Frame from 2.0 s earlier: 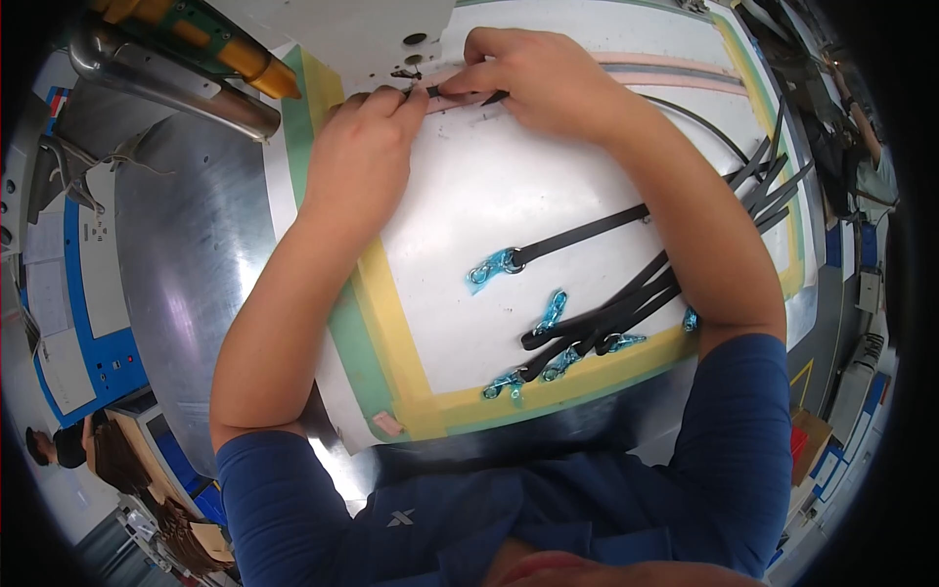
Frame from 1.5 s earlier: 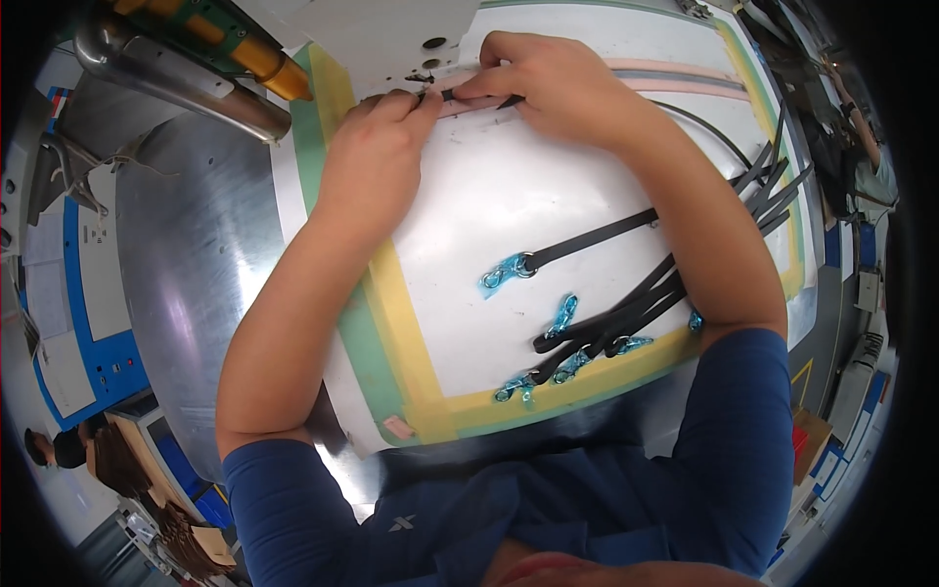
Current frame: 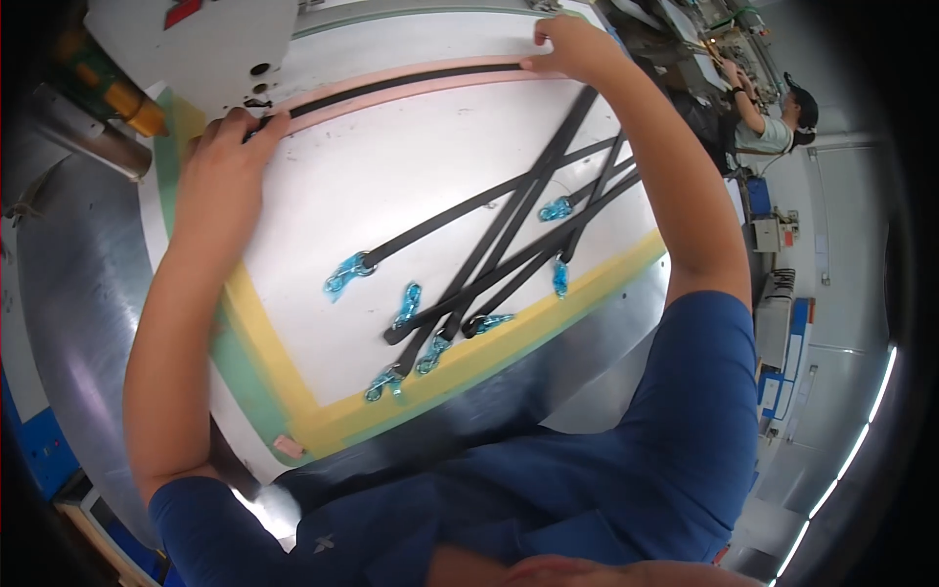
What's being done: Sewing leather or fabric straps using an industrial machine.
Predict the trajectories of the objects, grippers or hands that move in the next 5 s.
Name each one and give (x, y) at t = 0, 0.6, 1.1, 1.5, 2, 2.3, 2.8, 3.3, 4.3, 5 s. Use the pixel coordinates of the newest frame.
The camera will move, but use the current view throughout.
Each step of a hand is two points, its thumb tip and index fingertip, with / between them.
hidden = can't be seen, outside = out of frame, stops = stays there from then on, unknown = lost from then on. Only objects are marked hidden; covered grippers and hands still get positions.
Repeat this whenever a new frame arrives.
black strap with blue-wrapped clasp: (433, 75) (455, 74) (415, 78) (445, 72) (449, 73) (447, 74) (446, 73) (444, 73) (472, 69) (488, 65)
small black thread snips: hidden hidden hidden (335, 131) (328, 134) (329, 136) (329, 139) (337, 135) (379, 107) hidden
left hand: (248, 155)/(277, 116) (244, 156)/(276, 117) (260, 158)/(272, 130) (282, 169)/(269, 118) (282, 174)/(265, 123) (284, 173)/(264, 123) (287, 173)/(264, 123) (293, 172)/(267, 121) (298, 159)/(282, 117) (322, 153)/(291, 123)
right hand: (526, 65)/(544, 42) (600, 76)/(594, 65) (442, 54)/(443, 44) (342, 132)/(334, 124) (335, 131)/(313, 117) (338, 132)/(321, 123) (337, 136)/(314, 119) (339, 134)/(324, 119) (388, 114)/(362, 98) (409, 95)/(385, 90)

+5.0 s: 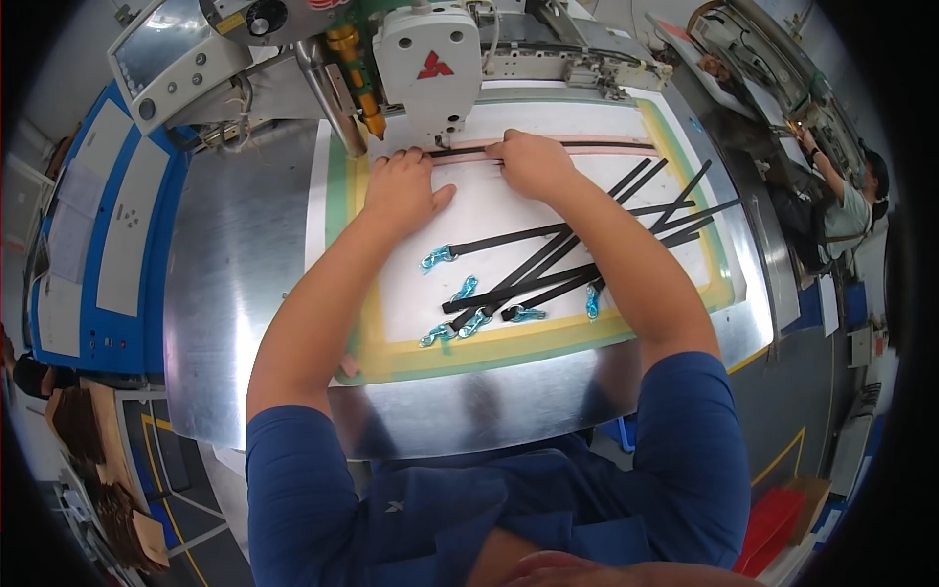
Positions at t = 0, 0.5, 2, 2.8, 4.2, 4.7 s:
black strap with blue-wrapped clasp: (565, 144) (515, 145) (524, 141) (474, 150) (435, 153) (441, 148)
left hand: (444, 192)/(426, 168) (470, 188)/(449, 157) (536, 186)/(509, 147) (546, 181)/(522, 144) (556, 188)/(535, 146) (412, 182)/(388, 160)
right hand: (509, 162)/(494, 157) (538, 162)/(523, 153) (615, 159)/(600, 154) (612, 160)/(598, 157) (563, 182)/(550, 155) (590, 159)/(571, 144)

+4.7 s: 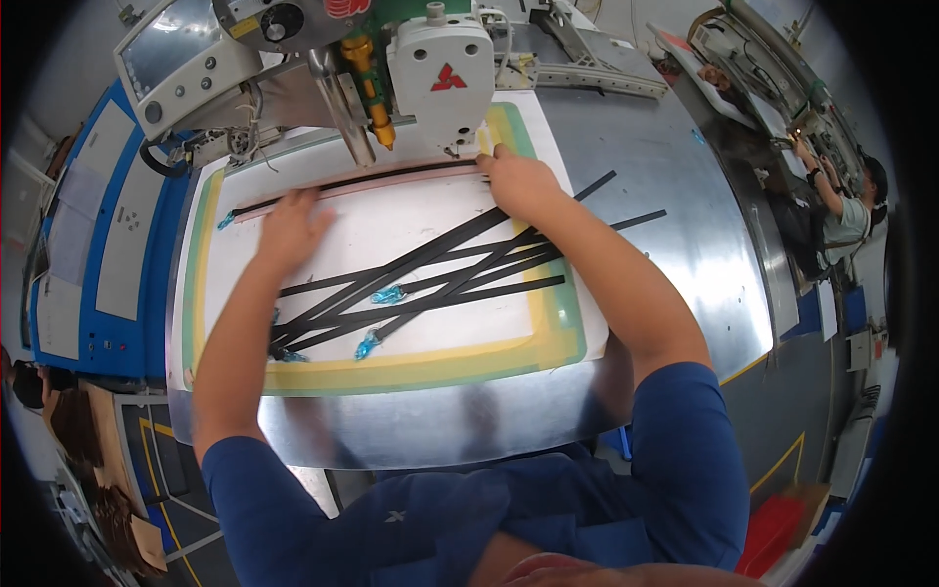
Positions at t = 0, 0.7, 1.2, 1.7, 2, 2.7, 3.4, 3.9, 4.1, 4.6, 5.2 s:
black strap with blue-wrapped clasp: (352, 181) (377, 175) (376, 175) (397, 170) (436, 167) (499, 164) stops
black strap with blue-wrapped clasp: (418, 304) (418, 304) (418, 304) (415, 311) (452, 290) (486, 284) stops
small black thread snips: hidden hidden (515, 175) hidden hidden hidden (426, 186) (419, 190) stops
left hand: (328, 213)/(313, 192) (279, 224)/(270, 202) (277, 218)/(259, 201) (289, 219)/(271, 198) (341, 223)/(324, 188) (420, 220)/(407, 177) (377, 203)/(373, 176) (388, 211)/(387, 184) (365, 197)/(368, 176) (381, 210)/(378, 180) (389, 207)/(381, 178)
right hand: (502, 178)/(486, 163) (514, 167)/(508, 154) (507, 185)/(507, 168) (519, 308)/(505, 267) (513, 301)/(512, 273) (442, 178)/(436, 170) (429, 188)/(424, 174) (426, 194)/(417, 179) (426, 192)/(416, 177) (422, 195)/(412, 183) (427, 199)/(414, 185)

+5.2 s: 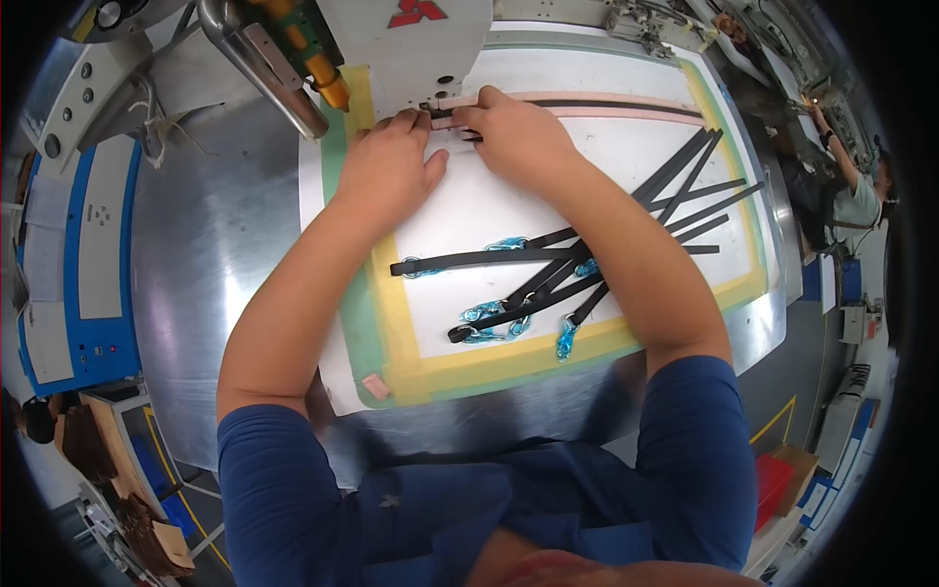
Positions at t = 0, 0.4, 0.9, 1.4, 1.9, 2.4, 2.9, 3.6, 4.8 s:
black strap with blue-wrapped clasp: (580, 103) (575, 104) (578, 100) (584, 104) (588, 102) (595, 104) (585, 101) (559, 100) (537, 101)
small black thread snips: (472, 136) (482, 132) (482, 127) (507, 125) hidden hidden hidden hidden hidden
left hand: (437, 153)/(421, 116) (446, 147)/(424, 113) (450, 147)/(426, 112) (447, 152)/(425, 116) (442, 150)/(427, 114) (452, 152)/(436, 115) (486, 146)/(462, 111) (535, 147)/(503, 106) (587, 152)/(548, 106)
right hand: (485, 143)/(464, 124) (488, 137)/(465, 116) (489, 131)/(464, 110) (514, 131)/(497, 116) (515, 128)/(496, 119) (540, 126)/(518, 110) (544, 127)/(521, 111) (609, 121)/(587, 110) (645, 130)/(629, 110)

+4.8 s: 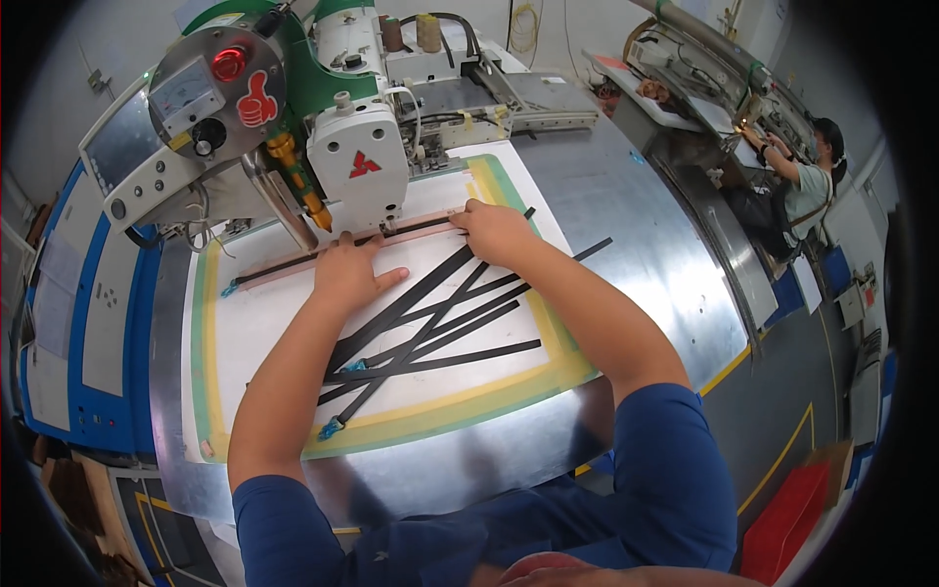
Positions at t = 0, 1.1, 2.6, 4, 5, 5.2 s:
black strap with blue-wrapped clasp: (359, 242) (299, 260) (288, 344) (781, 249) hidden hidden
black strap with blue-wrapped clasp: (411, 367) (411, 367) (411, 367) (411, 367) (336, 362) (237, 269)
small black thread snips: hidden (434, 255) (413, 258) hidden hidden (562, 313)
left hand: (402, 274)/(375, 243) (418, 278)/(386, 236) (185, 419)/(191, 443) (220, 385)/(216, 367) (185, 360)/(186, 345) (177, 338)/(182, 327)
right hand: (469, 237)/(457, 223) (438, 256)/(419, 240) (419, 269)/(410, 248) unknown

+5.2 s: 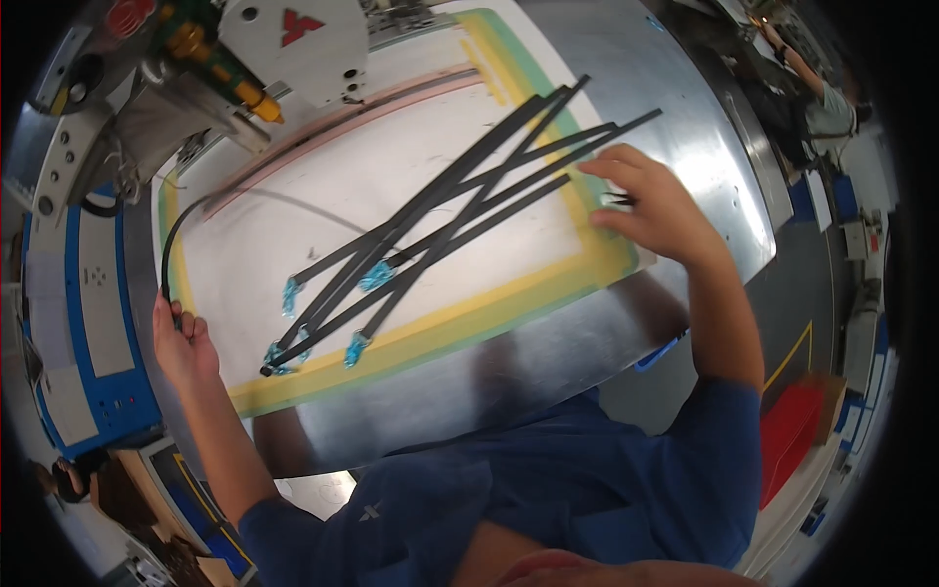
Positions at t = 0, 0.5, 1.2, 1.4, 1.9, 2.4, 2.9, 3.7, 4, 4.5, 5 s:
black strap with blue-wrapped clasp: (213, 195) (422, 179) (564, 110) (467, 125) (545, 94) (544, 90) (550, 88) (492, 84) (500, 80) (512, 79) (512, 81)
bunch of black straps with blue clasps: (440, 227) (455, 231) (507, 217) stops
small black thread snips: (622, 200) (503, 207) (414, 143) (410, 135) (401, 115) (400, 117) (393, 118) hidden hidden hidden (389, 133)
left hand: (164, 300)/(167, 283) (287, 260)/(289, 222) (375, 163)/(344, 116) (364, 166)/(330, 121) (335, 146)/(337, 122) (330, 144)/(343, 125) (329, 146)/(346, 126) (321, 152)/(340, 125) (321, 149)/(339, 124) (333, 145)/(342, 120) (343, 155)/(333, 128)
right hand: (610, 213)/(596, 166) (488, 230)/(479, 187) (419, 135)/(393, 131) (404, 131)/(382, 122) (399, 111)/(380, 113) (405, 105)/(377, 115) (398, 110)/(369, 114) (522, 63)/(537, 38) (612, 57)/(634, 40) (624, 58)/(624, 55) (387, 133)/(382, 121)

